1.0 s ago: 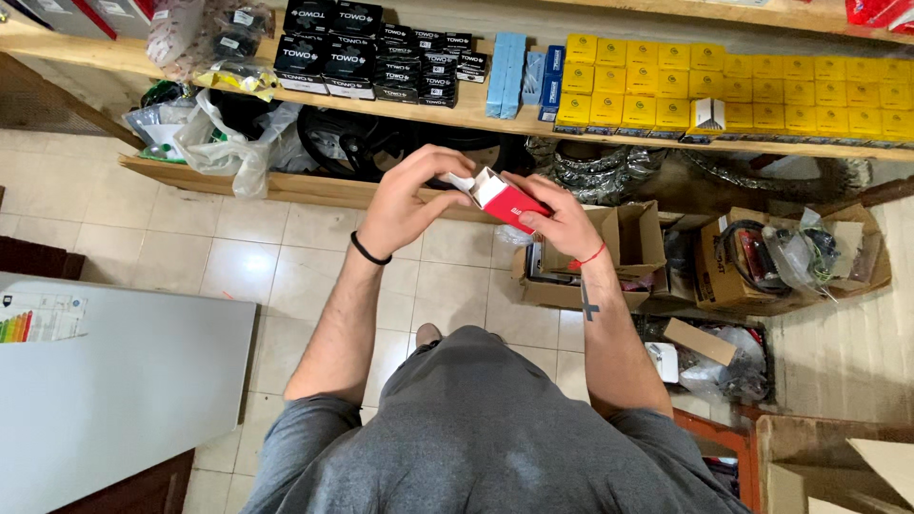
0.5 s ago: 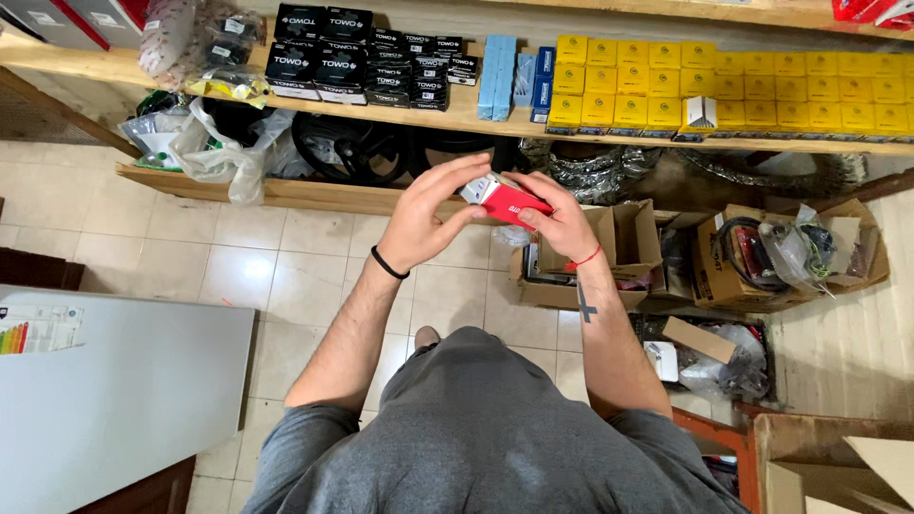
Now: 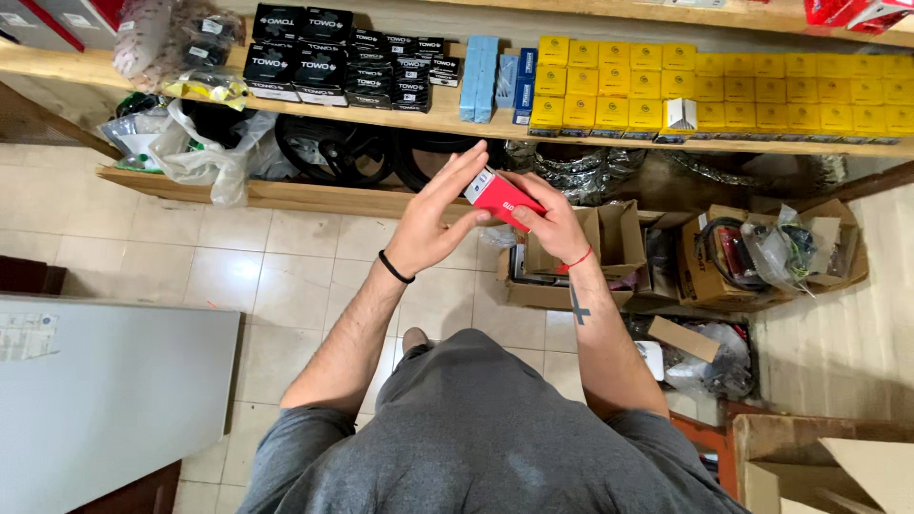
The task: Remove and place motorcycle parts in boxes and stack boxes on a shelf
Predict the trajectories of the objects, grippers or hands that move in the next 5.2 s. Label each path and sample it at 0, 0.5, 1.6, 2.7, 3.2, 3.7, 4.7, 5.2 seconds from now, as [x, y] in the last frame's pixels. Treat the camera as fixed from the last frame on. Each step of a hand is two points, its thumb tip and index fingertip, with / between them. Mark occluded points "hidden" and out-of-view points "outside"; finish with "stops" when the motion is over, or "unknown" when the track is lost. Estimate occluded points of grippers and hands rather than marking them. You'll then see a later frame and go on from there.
slim red and gray parts box: [504, 200] [511, 174] outside outside outside outside hidden hidden
left hand: [495, 211]/[492, 157] [517, 181]/[498, 125] [390, 173]/[402, 174] [403, 192]/[405, 199] [408, 175]/[408, 181] [388, 200]/[389, 206] [515, 290]/[506, 292] [539, 376]/[526, 367]
right hand: [507, 209]/[497, 173] [547, 182]/[520, 158] [519, 21]/[549, 3] outside outside outside [448, 449]/[446, 444] outside

